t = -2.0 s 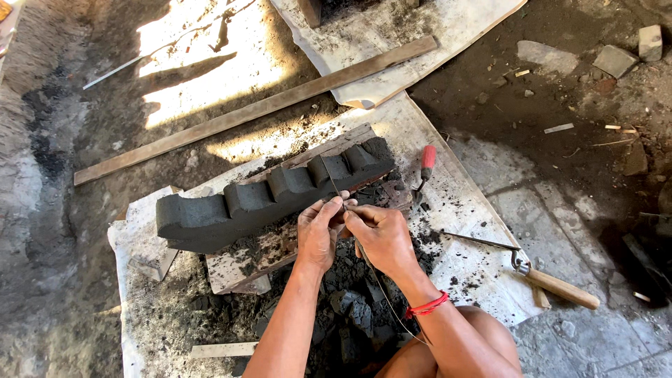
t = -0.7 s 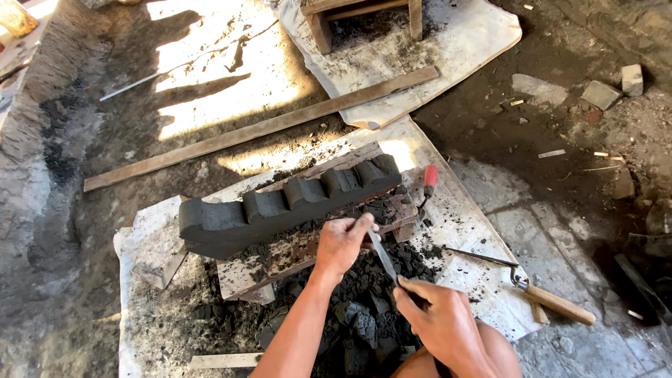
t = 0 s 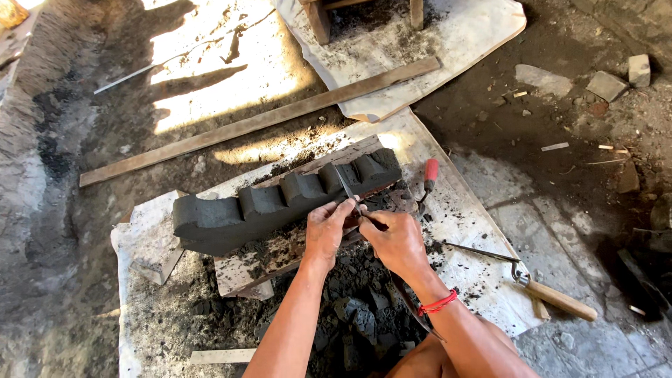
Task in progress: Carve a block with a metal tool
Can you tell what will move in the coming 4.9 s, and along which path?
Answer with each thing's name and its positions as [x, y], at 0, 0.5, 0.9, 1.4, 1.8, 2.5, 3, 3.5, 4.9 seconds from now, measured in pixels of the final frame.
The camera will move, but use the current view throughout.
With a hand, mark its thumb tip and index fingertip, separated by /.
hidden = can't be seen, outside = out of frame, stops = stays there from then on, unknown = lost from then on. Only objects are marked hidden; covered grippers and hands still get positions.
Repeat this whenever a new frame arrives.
long thin metal carving blade: [380, 244] [384, 239] [415, 286] [388, 242] [394, 239] [394, 236] [422, 274] [395, 243] [409, 247]
left hand: [359, 197]/[363, 206] [361, 201]/[362, 204] [376, 213]/[381, 229] [360, 203]/[364, 205] [363, 201]/[367, 201] [364, 193]/[369, 201] [374, 202]/[381, 213] [373, 196]/[376, 201] [381, 197]/[387, 201]
right hand: [365, 221]/[363, 217] [365, 222]/[369, 217] [398, 277]/[399, 262] [368, 227]/[371, 221] [369, 223]/[370, 220] [374, 208]/[375, 211] [412, 272]/[413, 263] [372, 212]/[379, 205] [379, 220]/[386, 212]

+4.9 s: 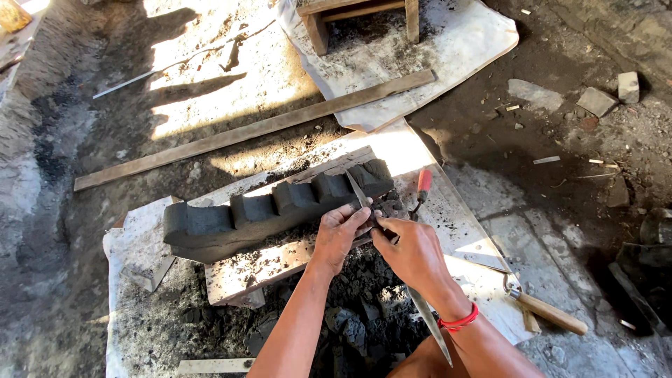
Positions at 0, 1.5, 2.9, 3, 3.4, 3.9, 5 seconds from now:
long thin metal carving blade: [397, 257] [404, 251] [398, 253] [397, 254] [399, 251] [414, 258] [432, 263]
left hand: [370, 207]/[377, 211] [386, 209]/[382, 210] [382, 206]/[383, 204] [382, 206]/[382, 204] [377, 210]/[380, 210] [400, 167]/[399, 159] [406, 168]/[390, 166]
right hand: [367, 230]/[375, 222] [383, 230]/[387, 219] [389, 221]/[378, 216] [390, 222]/[379, 217] [379, 219]/[388, 214] [393, 227]/[390, 222] [426, 241]/[411, 253]

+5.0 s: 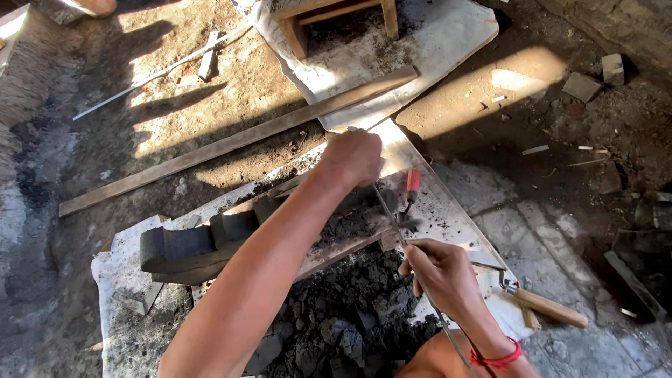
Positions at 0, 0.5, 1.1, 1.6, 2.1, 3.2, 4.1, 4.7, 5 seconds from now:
long thin metal carving blade: [417, 273] [423, 271] [388, 266] [382, 262] [390, 265] [391, 264] [406, 265] stops
left hand: [386, 175]/[370, 174] [350, 185]/[356, 193] [360, 216]/[360, 221] [358, 219]/[359, 228] [361, 217]/[361, 228] [375, 146]/[373, 149] [377, 174]/[366, 176] [393, 168]/[359, 182] [399, 171]/[363, 182]
right hand: [409, 251]/[396, 263] [415, 244]/[404, 254] [375, 227]/[361, 222] [366, 227]/[359, 225] [364, 236]/[365, 228] [364, 232]/[367, 224] [378, 226]/[376, 216] [375, 237]/[379, 229] [383, 232]/[381, 224]

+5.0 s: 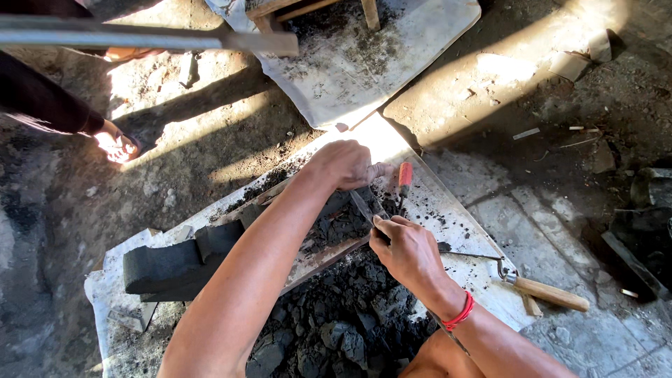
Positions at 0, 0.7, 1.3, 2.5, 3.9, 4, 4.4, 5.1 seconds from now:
long thin metal carving blade: [404, 267] [404, 260] [409, 267] [410, 256] [406, 242] [406, 243] [412, 249] [384, 280]
left hand: [387, 166]/[352, 180] [366, 171]/[356, 179] [391, 159]/[352, 179] [377, 169]/[357, 177] [372, 278]/[354, 277] [372, 283]/[352, 273] [373, 267]/[366, 274] [353, 226]/[325, 253]
right hand: [375, 231]/[373, 223] [375, 224]/[373, 216] [379, 238]/[381, 228] [379, 224]/[375, 216] [385, 214]/[381, 208] [384, 212]/[380, 207] [392, 225]/[393, 249] [364, 249]/[356, 256]

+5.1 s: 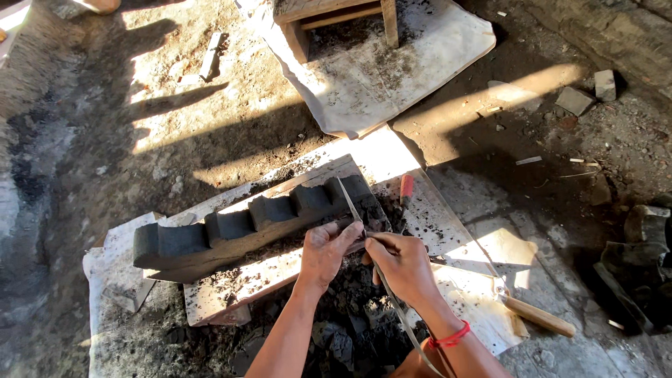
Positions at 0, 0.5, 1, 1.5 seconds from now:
left hand: [358, 224]/[329, 247] [360, 223]/[358, 223] [358, 224]/[358, 226] [358, 226]/[359, 229]
right hand: [367, 246]/[358, 253] [364, 234]/[359, 229] [359, 235]/[362, 226] [360, 235]/[363, 225]

